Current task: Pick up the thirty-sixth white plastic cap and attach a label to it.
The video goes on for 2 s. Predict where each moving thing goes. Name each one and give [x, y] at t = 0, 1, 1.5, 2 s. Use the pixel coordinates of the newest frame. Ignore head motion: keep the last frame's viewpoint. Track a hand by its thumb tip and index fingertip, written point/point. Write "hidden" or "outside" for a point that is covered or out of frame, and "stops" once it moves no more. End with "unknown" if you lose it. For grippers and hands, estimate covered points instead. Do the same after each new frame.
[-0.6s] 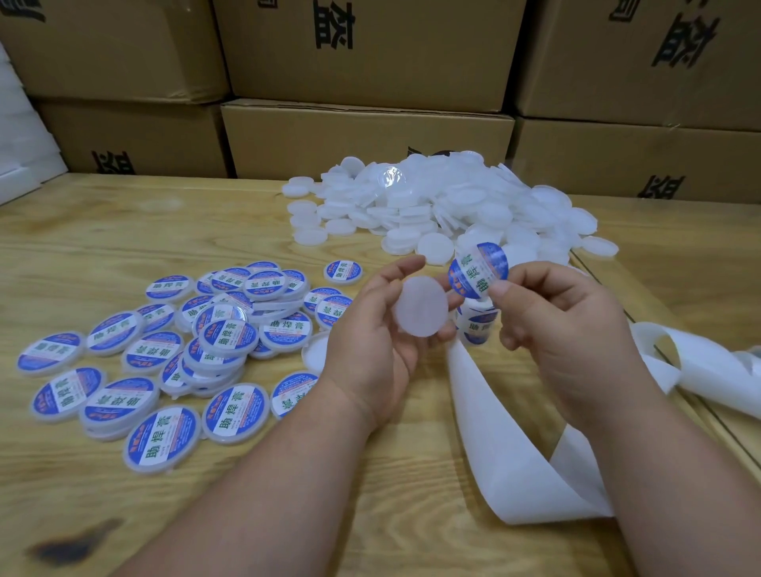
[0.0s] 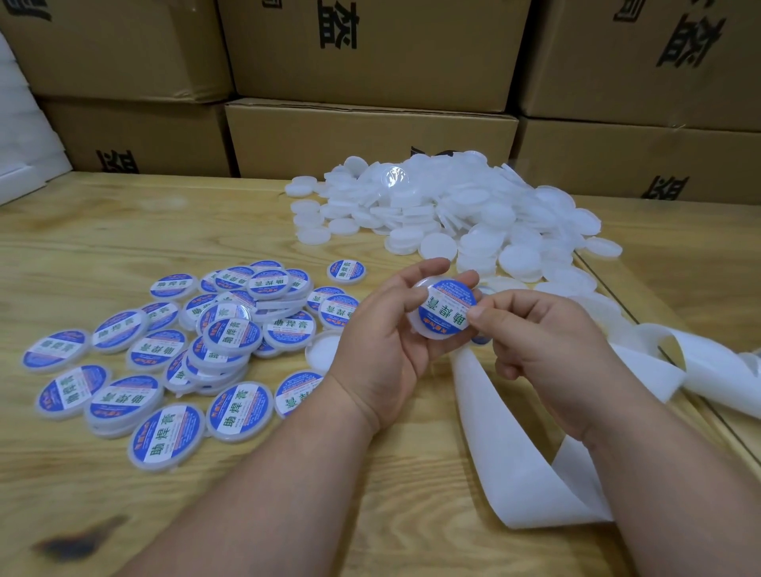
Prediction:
white plastic cap: [433, 307] [429, 308] [391, 291] [278, 279]
round blue and white label: [446, 307] [429, 306] [392, 291] [278, 279]
left hand: [429, 294]/[451, 270] [447, 302]/[437, 274] [370, 243]/[397, 251] [288, 250]/[284, 263]
right hand: [471, 309]/[467, 325] [461, 303]/[486, 330] [476, 291]/[500, 326] [486, 287]/[506, 321]

